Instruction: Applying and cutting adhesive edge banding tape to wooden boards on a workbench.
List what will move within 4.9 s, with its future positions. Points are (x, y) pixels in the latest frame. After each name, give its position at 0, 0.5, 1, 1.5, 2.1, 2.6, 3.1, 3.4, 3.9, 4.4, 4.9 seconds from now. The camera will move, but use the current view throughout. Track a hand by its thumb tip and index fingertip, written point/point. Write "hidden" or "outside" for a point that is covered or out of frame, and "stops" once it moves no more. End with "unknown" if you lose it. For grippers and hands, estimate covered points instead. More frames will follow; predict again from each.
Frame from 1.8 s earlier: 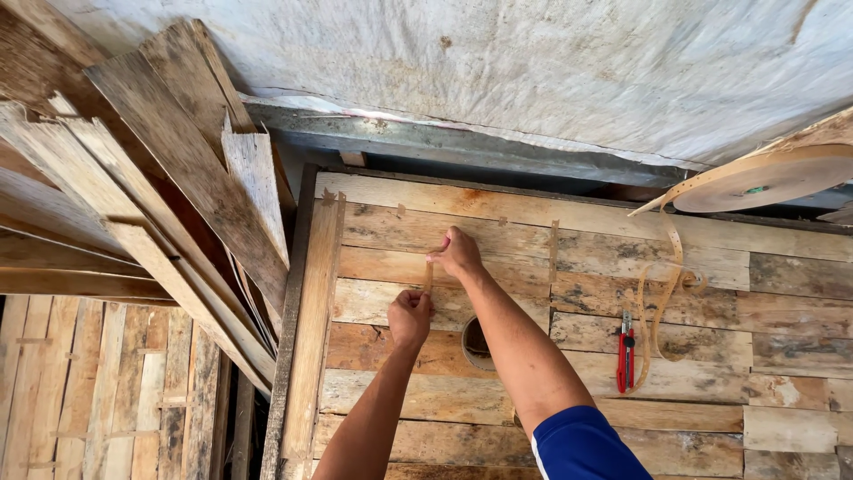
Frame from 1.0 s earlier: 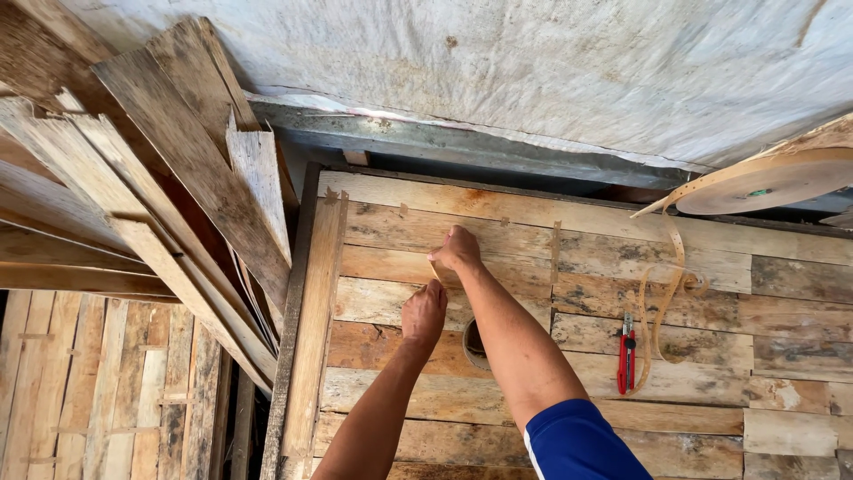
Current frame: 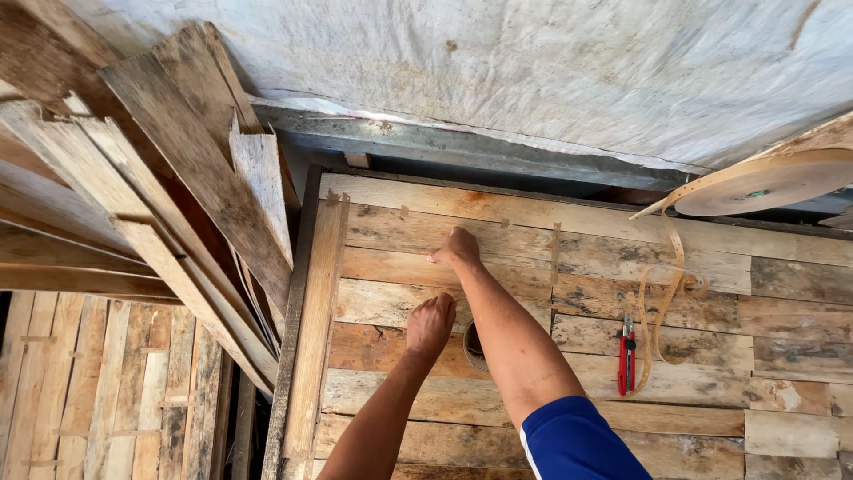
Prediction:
short strip of tan tape: (423, 267) (407, 258) (403, 260) (402, 262) (410, 260) (439, 290) (490, 313) (520, 332) (522, 331) (514, 312) (503, 288)
round plastic cup with brown sponge: (476, 345) (476, 345) (476, 345) (476, 345) (476, 345) (488, 342) (439, 371) stops
left hand: (454, 301)/(446, 308) (402, 269)/(399, 272) (400, 271)/(399, 275) (398, 271)/(398, 277) (404, 271)/(402, 273) (434, 303)/(430, 308) (484, 327)/(481, 330) (512, 348)/(508, 352) (515, 346)/(509, 350) (513, 328)/(501, 324) (503, 301)/(498, 304)
right hand: (428, 261)/(449, 245) (427, 256)/(443, 247) (424, 256)/(446, 245) (425, 251)/(446, 247) (434, 250)/(443, 250) (491, 314)/(483, 307) (489, 340)/(484, 332) (547, 329)/(541, 316) (535, 324)/(535, 322) (524, 297)/(526, 299) (508, 266)/(510, 269)

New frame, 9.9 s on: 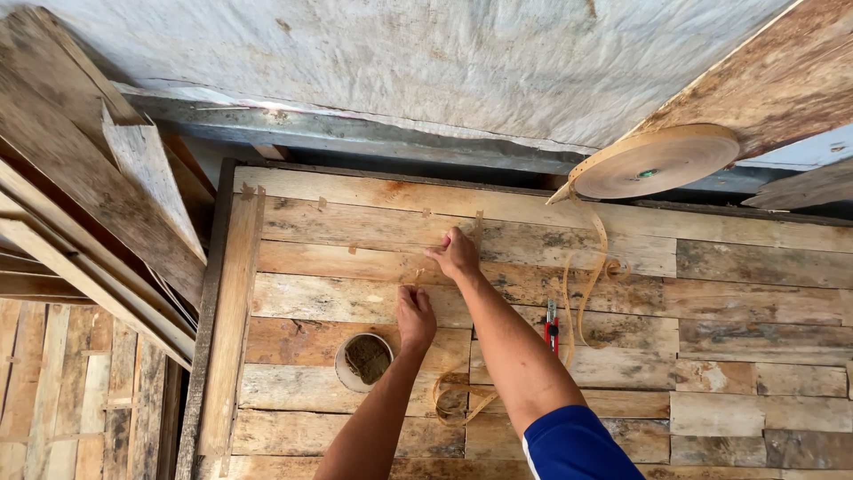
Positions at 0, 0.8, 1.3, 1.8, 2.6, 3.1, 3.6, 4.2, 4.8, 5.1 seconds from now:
short strip of tan tape: (417, 277) (425, 305) (452, 333) (461, 336) (481, 338) (484, 342) stops
red utility knife: (552, 328) (552, 328) (553, 328) (542, 328) (510, 334) (510, 335) (509, 335) (510, 336) (523, 338) (524, 337)
left hand: (421, 288)/(419, 294) (427, 315)/(422, 318) (453, 340)/(447, 338) (462, 346)/(456, 343) (476, 346)/(467, 323) (479, 350)/(470, 325) stops
right hand: (424, 252)/(445, 246) (458, 282)/(464, 288) (548, 339)/(567, 321) (542, 343)/(557, 328) (517, 357)/(523, 320) (517, 357)/(521, 320) (517, 357)/(520, 319) (517, 359)/(519, 321) (526, 359)/(537, 321) (528, 359)/(535, 322)

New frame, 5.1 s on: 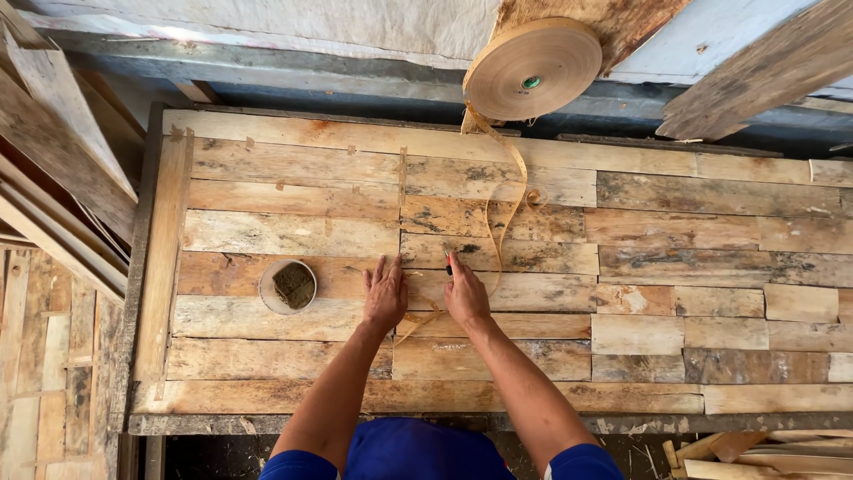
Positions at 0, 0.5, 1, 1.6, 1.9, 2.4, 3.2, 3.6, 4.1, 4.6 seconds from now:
short strip of tan tape: (412, 273) (412, 273) (413, 274) (412, 276) (410, 273) (385, 273) (324, 290) (314, 278) (321, 280) (305, 282)
red utility knife: (449, 267) (449, 268) (449, 268) (450, 268) (452, 269) (456, 278) (323, 289) (295, 273) stops
left hand: (405, 281)/(396, 255) (405, 282)/(398, 256) (405, 282)/(400, 263) (401, 280)/(397, 270) (401, 281)/(398, 273) (385, 277)/(389, 280) (318, 290)/(325, 290) (311, 282)/(311, 282) (315, 285)/(316, 281) (297, 290)/(295, 286)
right hand: (450, 284)/(456, 248) (450, 284)/(456, 250) (448, 285)/(458, 250) (449, 283)/(458, 251) (451, 285)/(459, 251) (452, 281)/(458, 263) (346, 282)/(354, 274) (340, 281)/(350, 277) (329, 273)/(330, 278) (307, 278)/(315, 275)

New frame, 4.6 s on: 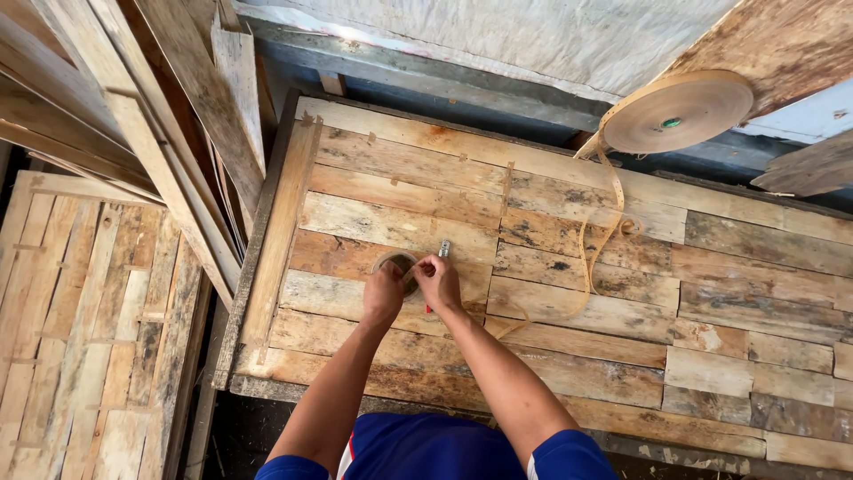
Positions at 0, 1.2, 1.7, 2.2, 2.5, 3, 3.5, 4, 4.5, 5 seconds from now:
short strip of tan tape: (409, 272) (400, 268) (406, 265) (402, 265) (402, 263) (393, 273) (393, 278) (396, 287) (459, 279) (507, 259)
left hand: (399, 279)/(397, 275) (395, 273)/(393, 276) (390, 265)/(388, 271) (392, 268)/(387, 271) (395, 266)/(389, 273) (391, 288)/(389, 297) (387, 304)/(386, 313) (391, 308)/(389, 316) (454, 300)/(452, 309) (501, 277)/(500, 285)
right hand: (414, 268)/(421, 267) (403, 258)/(412, 257) (405, 262)/(416, 250) (406, 265)/(411, 254) (394, 262)/(410, 256) (392, 259)/(410, 254) (396, 248)/(408, 250) (404, 270)/(407, 268) (468, 256)/(472, 255) (518, 237)/(519, 239)

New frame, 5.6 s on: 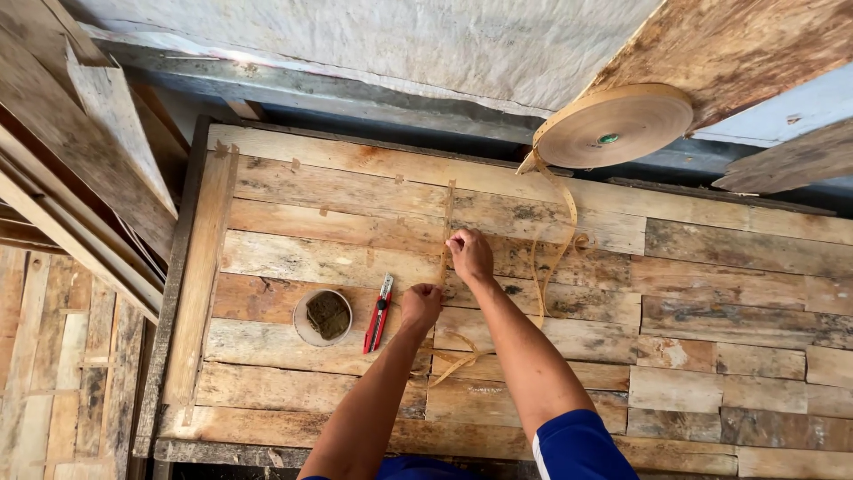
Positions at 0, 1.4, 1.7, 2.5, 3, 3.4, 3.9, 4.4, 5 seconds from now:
right hand: (448, 240)/(454, 241) (443, 237)/(459, 235) (450, 233)/(458, 234) (441, 242)/(461, 244) (445, 244)/(459, 243) (456, 265)/(462, 267) (443, 251)/(461, 268) (441, 256)/(462, 268) (439, 266)/(463, 266)

